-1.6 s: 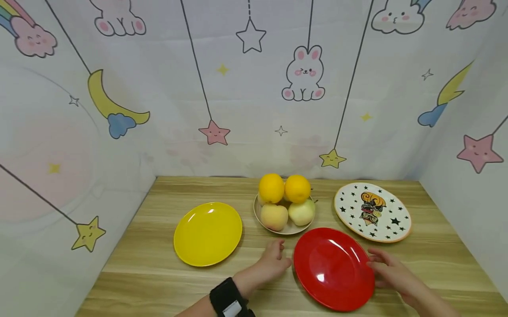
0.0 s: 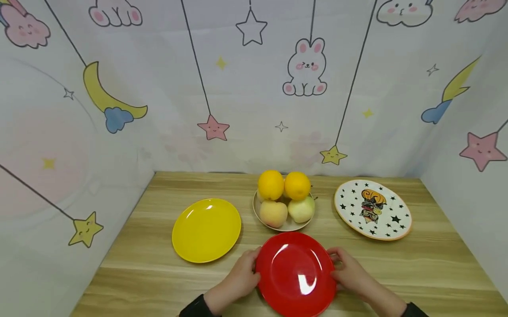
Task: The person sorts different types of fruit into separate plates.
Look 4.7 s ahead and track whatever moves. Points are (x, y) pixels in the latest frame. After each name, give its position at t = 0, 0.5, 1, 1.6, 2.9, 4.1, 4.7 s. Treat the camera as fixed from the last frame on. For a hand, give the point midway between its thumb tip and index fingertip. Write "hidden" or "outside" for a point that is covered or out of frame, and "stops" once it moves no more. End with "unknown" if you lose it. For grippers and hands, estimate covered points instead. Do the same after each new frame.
red plate: (296, 274) (276, 274) (271, 273) stops
yellow plate: (206, 231) (206, 231) (206, 231) (206, 231) (207, 230) (183, 253) (186, 273)
left hand: (256, 258) (238, 259) (233, 259) (230, 257) (171, 228) (148, 244) (155, 251)
right hand: (322, 262) (303, 260) (297, 258) (301, 256) (298, 263) stops

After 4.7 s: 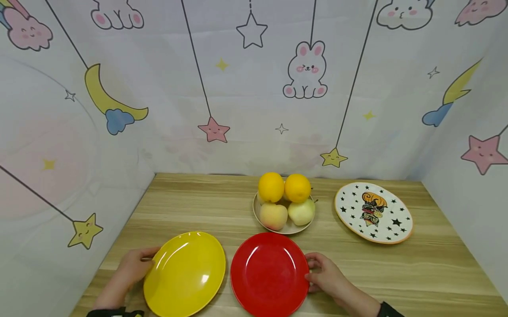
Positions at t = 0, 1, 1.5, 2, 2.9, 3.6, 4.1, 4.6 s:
white plate with stars and cartoon: (373, 213) (373, 213) (373, 213) (373, 213) (373, 213) (374, 215) (374, 234) (371, 254)
right hand: (299, 265) (298, 265) (297, 265) (339, 233) (405, 224) (403, 226) (406, 237) (401, 252)

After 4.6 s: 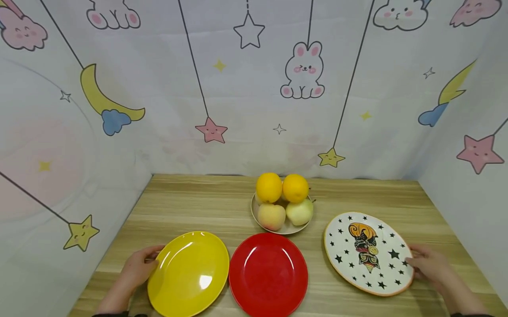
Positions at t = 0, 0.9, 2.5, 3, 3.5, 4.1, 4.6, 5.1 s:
white plate with stars and cartoon: (368, 254) (361, 273) hidden (356, 276) stops
right hand: (399, 251) (392, 268) unknown

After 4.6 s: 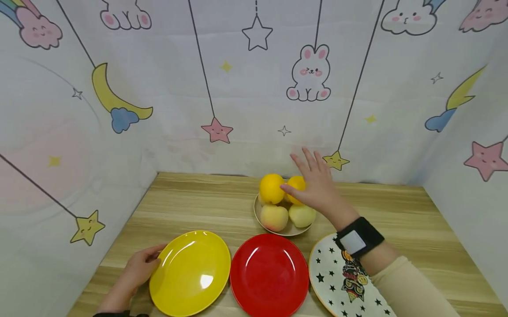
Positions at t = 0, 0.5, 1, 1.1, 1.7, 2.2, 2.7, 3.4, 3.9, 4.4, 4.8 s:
orange: (272, 188) (272, 188) (272, 188) (272, 188) (271, 188) (270, 188) (266, 188) (261, 190) (248, 193) (234, 204) (220, 217)
right hand: (282, 171) (248, 175) (252, 185) (253, 186) (255, 187) (254, 188) (249, 189) (243, 190) (231, 195) (218, 206) (204, 222)

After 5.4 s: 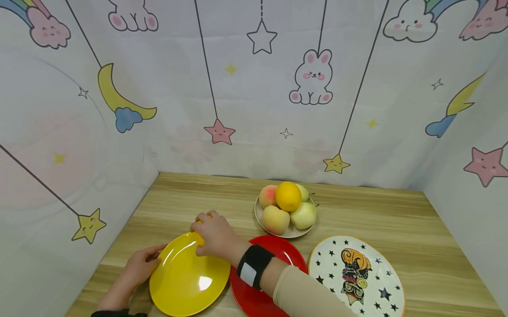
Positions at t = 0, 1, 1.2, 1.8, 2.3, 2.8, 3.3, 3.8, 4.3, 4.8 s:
orange: (207, 234) (203, 247) (203, 248) (203, 248) (203, 248) (203, 248) (203, 248) (205, 248) (210, 248) (210, 248)
right hand: (191, 238) (184, 256) (185, 257) (185, 258) (186, 258) (186, 258) (185, 258) (183, 255) (186, 231) (215, 198)

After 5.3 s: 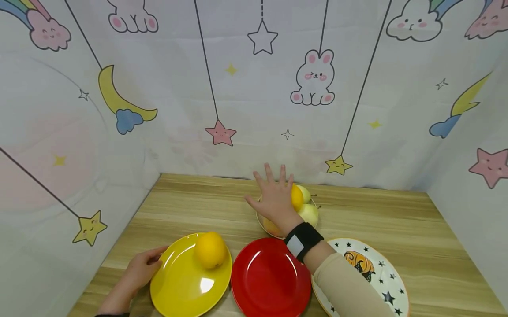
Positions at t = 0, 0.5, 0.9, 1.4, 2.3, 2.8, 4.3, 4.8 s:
orange: (291, 198) (291, 198) (291, 198) (290, 197) (289, 196) (289, 196) (279, 192) (261, 195)
right hand: (245, 183) (264, 178) (268, 183) (269, 187) (272, 192) (272, 193) (261, 191) (244, 196)

